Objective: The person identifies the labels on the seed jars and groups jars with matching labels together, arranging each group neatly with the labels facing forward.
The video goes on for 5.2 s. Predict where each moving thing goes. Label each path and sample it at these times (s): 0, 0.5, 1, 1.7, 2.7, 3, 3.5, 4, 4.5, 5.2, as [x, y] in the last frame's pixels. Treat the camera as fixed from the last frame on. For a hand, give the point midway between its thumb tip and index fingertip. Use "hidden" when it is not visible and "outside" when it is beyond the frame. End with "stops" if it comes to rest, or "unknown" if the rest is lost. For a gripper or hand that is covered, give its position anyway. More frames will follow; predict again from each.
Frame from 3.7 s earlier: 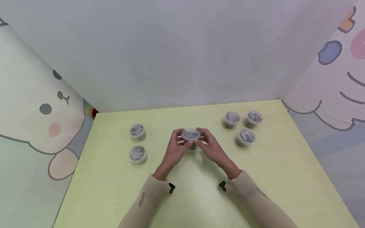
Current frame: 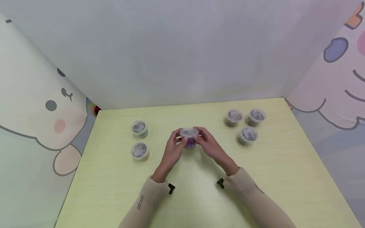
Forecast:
seed jar with purple label: [189, 137] [184, 131] [181, 126] stops
left hand: [185, 133] [180, 127] [176, 124] [177, 122] [174, 123] [177, 124] [184, 128] [194, 130] [204, 132] [217, 134]
right hand: [194, 133] [188, 127] [185, 123] [185, 121] [191, 122] [196, 124] [205, 127] [215, 128] [228, 129] [247, 128]

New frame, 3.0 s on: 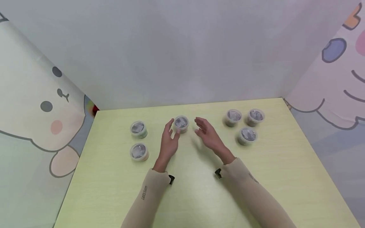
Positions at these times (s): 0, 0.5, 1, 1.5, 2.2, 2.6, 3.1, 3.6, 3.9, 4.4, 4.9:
left hand: [176, 125] [184, 129] [194, 130] [204, 132] [217, 135] [225, 135] [233, 136] [239, 136] [242, 137] [244, 138] [244, 139]
right hand: [196, 124] [205, 127] [215, 129] [227, 129] [247, 128] [257, 130] [258, 133] [258, 135] [258, 137] [256, 137] [254, 137]

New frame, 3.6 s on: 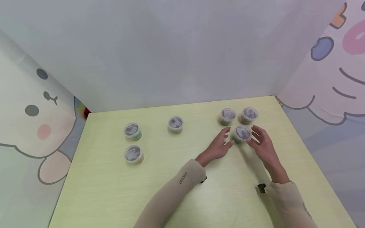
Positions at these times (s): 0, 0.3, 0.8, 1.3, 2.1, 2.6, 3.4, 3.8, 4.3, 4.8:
seed jar with teal label: [242, 134] [242, 134] [243, 134] [243, 135] [232, 138] [223, 139] [205, 140] [200, 141] [197, 142] [193, 142]
left hand: [234, 135] [237, 135] [239, 136] [239, 138] [227, 137] [219, 136] [203, 136] [198, 137] [192, 137] [190, 136]
right hand: [252, 133] [253, 135] [251, 135] [249, 135] [237, 136] [229, 138] [213, 139] [206, 138] [202, 137] [199, 136]

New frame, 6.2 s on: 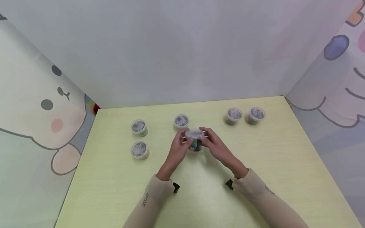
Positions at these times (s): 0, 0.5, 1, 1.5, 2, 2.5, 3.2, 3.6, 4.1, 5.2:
left hand: [191, 133] [189, 133] [190, 133] [190, 134] [191, 135] [190, 135] [190, 134] [191, 135] [191, 134] [183, 136]
right hand: [200, 133] [200, 133] [200, 133] [199, 134] [200, 134] [199, 135] [200, 133] [198, 135] [201, 134] [191, 135]

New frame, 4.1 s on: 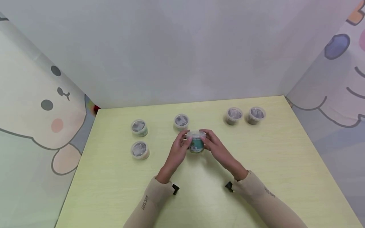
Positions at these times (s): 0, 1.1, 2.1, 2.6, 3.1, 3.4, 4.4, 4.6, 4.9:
seed jar with teal label: [196, 141] [187, 140] [166, 131] [159, 126] [157, 123] [157, 123] [155, 126] stops
left hand: [191, 134] [183, 136] [161, 130] [156, 125] [153, 123] [153, 123] [151, 126] stops
right hand: [201, 134] [191, 135] [168, 128] [161, 124] [159, 122] [157, 121] [154, 124] stops

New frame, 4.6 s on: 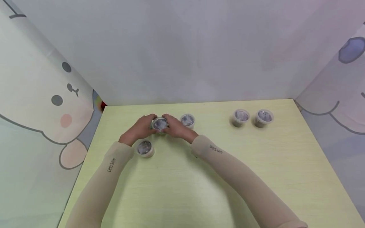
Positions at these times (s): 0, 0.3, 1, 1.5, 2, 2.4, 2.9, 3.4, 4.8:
left hand: [156, 125] [157, 125] [158, 123] [167, 127] [178, 135] [192, 138] [205, 140] [214, 138] [228, 125]
right hand: [160, 124] [161, 123] [161, 121] [173, 121] [195, 123] [212, 127] [225, 131] [236, 130] [252, 124]

